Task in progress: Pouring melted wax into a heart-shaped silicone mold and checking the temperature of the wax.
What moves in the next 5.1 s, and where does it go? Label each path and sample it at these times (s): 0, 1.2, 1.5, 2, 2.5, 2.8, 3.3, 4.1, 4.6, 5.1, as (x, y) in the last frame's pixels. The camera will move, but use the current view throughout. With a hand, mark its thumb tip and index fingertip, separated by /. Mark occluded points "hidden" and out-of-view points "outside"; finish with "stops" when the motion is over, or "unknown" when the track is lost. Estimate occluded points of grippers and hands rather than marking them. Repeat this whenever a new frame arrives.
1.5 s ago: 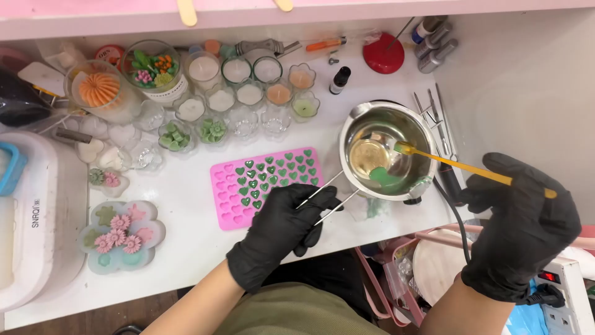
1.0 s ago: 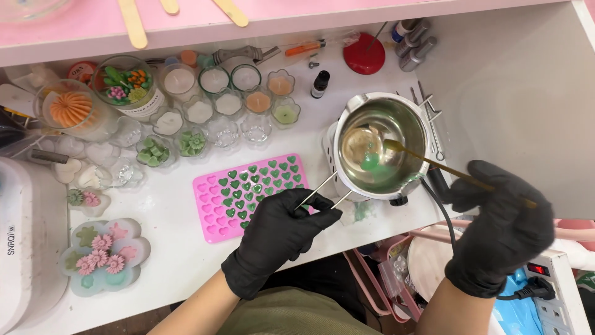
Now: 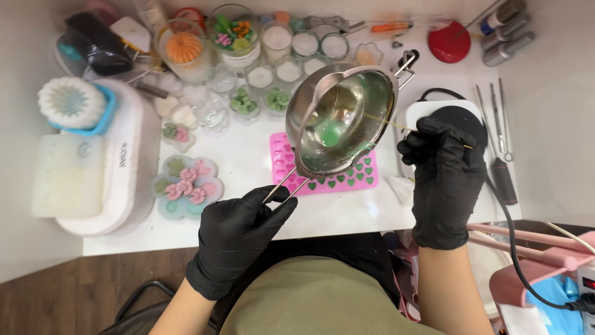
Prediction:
stainless steel melting pot: (340, 119) (293, 137) (292, 132) (289, 138) (265, 141) (264, 142) (267, 142) (293, 143) (285, 140) (268, 139)
long gold spoon: (414, 131) (364, 141) (356, 147) (336, 160) (359, 174) (349, 177) (348, 178) (353, 154) (332, 165) (343, 171)
left hand: (289, 202)/(282, 187) (256, 224)/(245, 208) (255, 220)/(246, 205) (259, 219)/(249, 206) (246, 217)/(236, 206) (246, 218)/(235, 207) (247, 218)/(236, 207) (259, 222)/(249, 207) (259, 218)/(248, 206) (248, 216)/(237, 205)
right hand: (452, 137)/(442, 125) (393, 149)/(387, 136) (381, 150)/(377, 140) (366, 154)/(351, 151) (388, 170)/(374, 166) (377, 179)/(370, 170) (378, 179)/(370, 172) (373, 160)/(366, 148) (352, 163)/(340, 159) (377, 171)/(369, 166)

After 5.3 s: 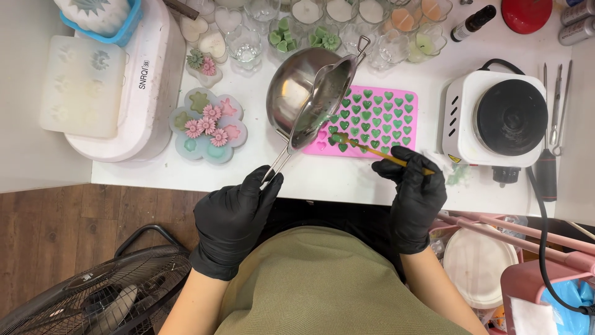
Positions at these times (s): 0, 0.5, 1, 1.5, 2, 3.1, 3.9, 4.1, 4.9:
stainless steel melting pot: (310, 98) (311, 101) (299, 103) (329, 105) (327, 108) (324, 110) (329, 111) (329, 113) (322, 113)
long gold spoon: (381, 154) (377, 156) (388, 141) (368, 152) (376, 156) (390, 146) (392, 142) (389, 149) (395, 140)
left hand: (274, 180)/(265, 166) (275, 184)/(265, 168) (272, 186)/(263, 174) (289, 192)/(280, 176) (289, 194)/(280, 180) (289, 195)/(281, 178) (292, 197)/(283, 181) (291, 196)/(282, 182) (286, 196)/(278, 180)
right hand: (416, 165)/(410, 156) (409, 164)/(399, 155) (427, 150)/(420, 141) (402, 159)/(393, 151) (412, 164)/(403, 155) (422, 156)/(410, 147) (420, 151)/(405, 142) (411, 151)/(403, 146) (422, 150)/(412, 142)

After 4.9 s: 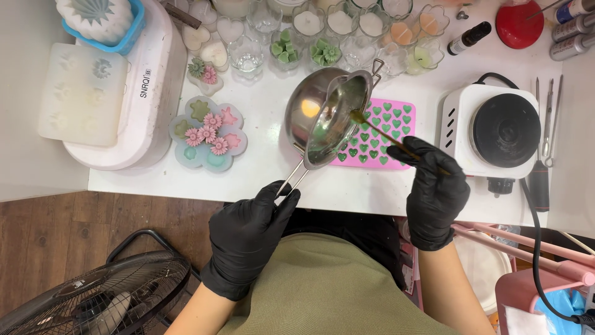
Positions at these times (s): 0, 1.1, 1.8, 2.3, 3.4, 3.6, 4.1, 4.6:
stainless steel melting pot: (328, 115) (321, 112) (323, 118) (325, 113) (333, 118) (335, 120) (342, 118) (343, 118)
long gold spoon: (399, 144) (418, 151) (429, 145) (430, 150) (379, 157) (386, 140) (386, 138) (397, 132)
left hand: (291, 198)/(283, 181) (290, 201)/(286, 186) (288, 202)/(287, 193) (290, 204)/(287, 190) (296, 205)/(290, 183) stops
right hand: (426, 154)/(415, 146) (464, 168)/(447, 158) (478, 159)/(464, 151) (481, 168)/(474, 153) (417, 159)/(406, 151) (425, 147)/(418, 139) (420, 143)/(410, 134) (431, 148)/(427, 136)

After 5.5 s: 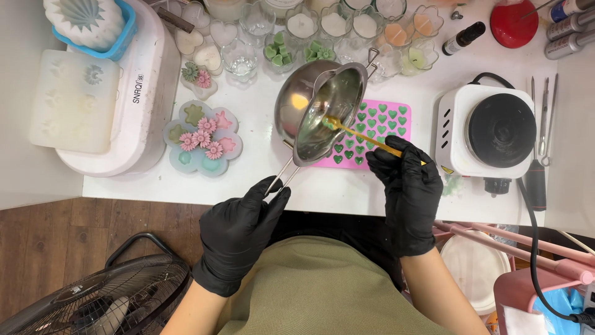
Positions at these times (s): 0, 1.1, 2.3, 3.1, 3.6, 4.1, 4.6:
stainless steel melting pot: (321, 111) (296, 104) (307, 103) (521, 142) (528, 140) stops
long gold spoon: (379, 144) (380, 154) (419, 175) outside (470, 181) (371, 166) (339, 208)
left hand: (281, 196)/(274, 176) (269, 190)/(259, 172) (278, 190)/(273, 173) (494, 161)/(491, 171) (540, 240)/(569, 207) (371, 180)/(381, 185) (340, 209)/(340, 221)
right hand: (412, 155)/(403, 143) (425, 174)/(408, 161) (465, 188)/(450, 177) outside (498, 242)/(486, 217) (506, 201)/(535, 179) (520, 216)/(522, 221)

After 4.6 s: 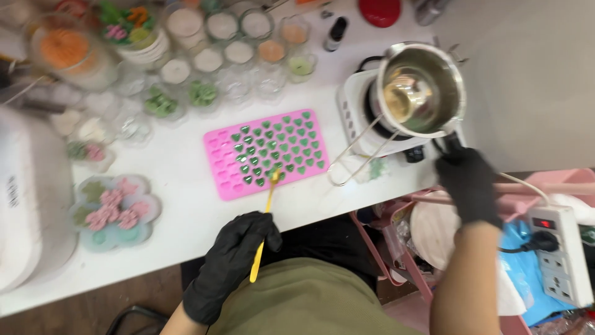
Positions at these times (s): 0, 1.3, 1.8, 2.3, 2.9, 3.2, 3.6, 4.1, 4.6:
long gold spoon: (266, 223) (243, 233) (248, 230) (247, 233) (247, 231) (247, 232) stops
left hand: (266, 225)/(273, 235) (246, 223)/(253, 242) (253, 222)/(258, 238) (253, 221)/(256, 242) stops
right hand: (441, 159)/(446, 162) (284, 196)/(276, 185) (278, 199)/(267, 189) (274, 199)/(259, 191) (277, 197)/(262, 188) (278, 192)/(262, 184) (276, 187)/(261, 180) (277, 187)/(267, 179) (269, 187)/(256, 177)

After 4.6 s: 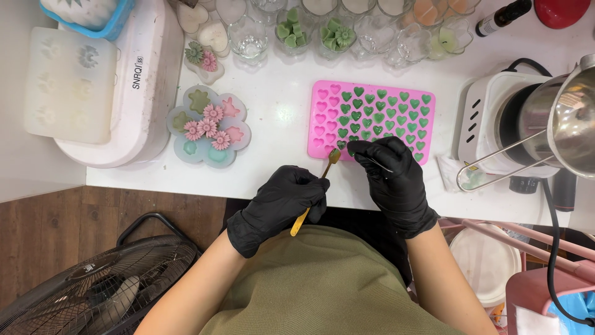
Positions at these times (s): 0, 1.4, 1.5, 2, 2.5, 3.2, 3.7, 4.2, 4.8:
long gold spoon: (314, 192) (542, 116) (575, 106) stops
metal tweezers: (374, 161) (438, 189) (437, 187) (428, 181) (423, 179) (415, 181) (419, 186) (410, 188) (416, 168)
small scalloped glass cup: (292, 33) (292, 33) (292, 33) (292, 33) (298, 14) outside outside outside (297, 67)
left hand: (327, 184)/(322, 202) outside/(584, 94) (535, 57)/(530, 29) (311, 41)/outside (314, 41)/outside outside outside outside (316, 85)/(288, 28)
right hand: (362, 157)/(358, 142) (438, 188)/(423, 178) (440, 186)/(424, 178) (432, 180)/(418, 173) (432, 181)/(418, 170) (421, 182)/(409, 171) (422, 185)/(405, 177) (414, 188)/(400, 176) (398, 166)/(402, 153)

